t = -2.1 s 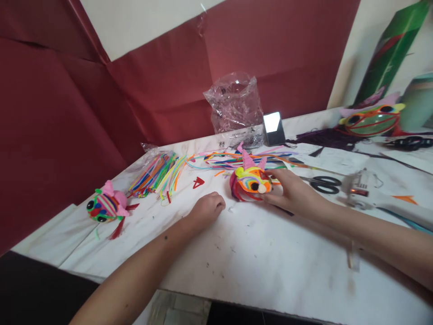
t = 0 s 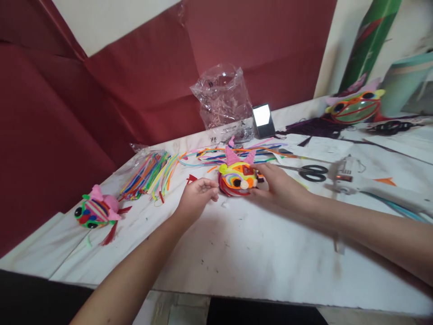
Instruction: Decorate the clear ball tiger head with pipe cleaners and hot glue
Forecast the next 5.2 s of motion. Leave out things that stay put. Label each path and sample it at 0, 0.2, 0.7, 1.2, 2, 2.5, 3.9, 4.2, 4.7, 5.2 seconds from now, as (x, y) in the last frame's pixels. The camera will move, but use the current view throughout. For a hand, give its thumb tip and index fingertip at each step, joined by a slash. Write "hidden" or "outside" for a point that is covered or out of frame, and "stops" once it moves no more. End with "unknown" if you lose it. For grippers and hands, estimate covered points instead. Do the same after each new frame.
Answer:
clear ball tiger head with orange face and pink ears: (237, 179) (239, 179) (237, 180) (238, 179) (238, 179) (237, 179) (232, 180) (228, 178) (228, 175) (220, 175)
left hand: (220, 190)/(217, 190) (223, 182)/(221, 185) (229, 184)/(232, 186) (229, 185)/(233, 185) (231, 185)/(229, 189) (228, 187)/(227, 186) (213, 182)/(212, 176) (230, 199)/(216, 170) (232, 195)/(215, 173) (228, 191)/(211, 174)
right hand: (250, 189)/(247, 172) (250, 188)/(246, 175) (249, 190)/(244, 176) (249, 189)/(244, 176) (249, 190)/(245, 176) (249, 190)/(244, 177) (249, 190)/(243, 175) (252, 188)/(243, 175) (253, 187)/(242, 176) (240, 179)/(234, 171)

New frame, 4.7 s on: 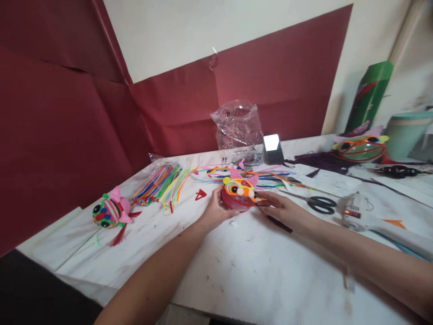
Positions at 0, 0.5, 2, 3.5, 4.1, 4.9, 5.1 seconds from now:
clear ball tiger head with orange face and pink ears: (239, 193) (231, 192) (233, 194) (229, 190) (229, 192) (250, 180) (258, 169)
left hand: (242, 213)/(226, 189) (238, 208)/(223, 190) (222, 191)/(222, 196) (230, 206)/(222, 190) (226, 205)/(221, 185) (231, 199)/(226, 185) (233, 200)/(228, 191)
right hand: (262, 208)/(252, 196) (250, 198)/(244, 190) (251, 204)/(246, 193) (247, 200)/(245, 188) (249, 193)/(252, 188) (266, 188)/(252, 175) (273, 173)/(259, 165)

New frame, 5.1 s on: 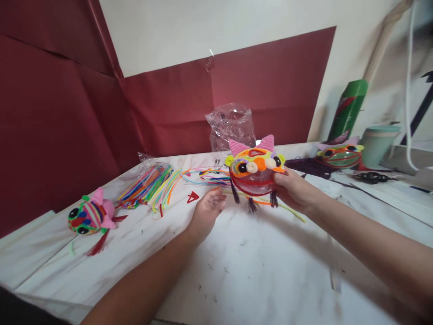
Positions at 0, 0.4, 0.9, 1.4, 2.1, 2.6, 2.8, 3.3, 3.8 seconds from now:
clear ball tiger head with orange face and pink ears: (254, 172) (247, 185) (240, 201) (239, 201) (277, 155) (240, 183) (234, 179) (235, 181) (238, 181)
left hand: (227, 203)/(222, 194) (229, 207)/(221, 190) (228, 203)/(225, 195) (219, 197)/(223, 199) (206, 197)/(208, 201) (237, 196)/(231, 180) (234, 192)/(227, 182) (230, 191)/(219, 180) unknown
right hand: (271, 176)/(255, 168) (265, 189)/(247, 180) (255, 209)/(241, 193) (252, 208)/(240, 194) (285, 164)/(276, 148) (246, 192)/(243, 180) (241, 188)/(239, 182) (248, 189)/(252, 183) (273, 162)/(280, 174)

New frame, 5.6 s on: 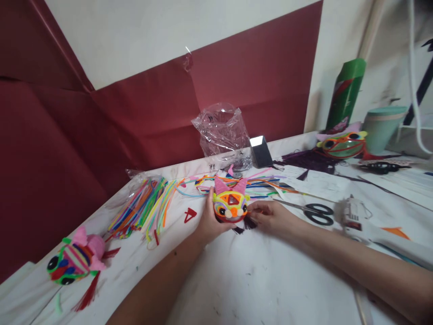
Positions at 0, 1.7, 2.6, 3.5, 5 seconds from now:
white hot glue gun: (356, 222) hidden (279, 219) stops
light blue pipe cleaner: (399, 255) hidden (254, 274) stops
left hand: (235, 226)/(213, 189) (239, 227)/(225, 198) stops

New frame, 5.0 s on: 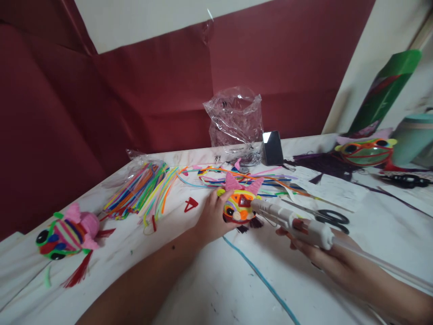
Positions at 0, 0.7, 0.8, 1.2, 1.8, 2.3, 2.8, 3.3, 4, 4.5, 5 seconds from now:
right hand: (292, 241)/(282, 234) (289, 238)/(280, 234) (291, 241)/(281, 237) (293, 243)/(282, 239) (296, 245)/(282, 242) (295, 244)/(282, 242) (293, 244)/(282, 244) (293, 243)/(281, 242) (295, 248)/(284, 246) stops

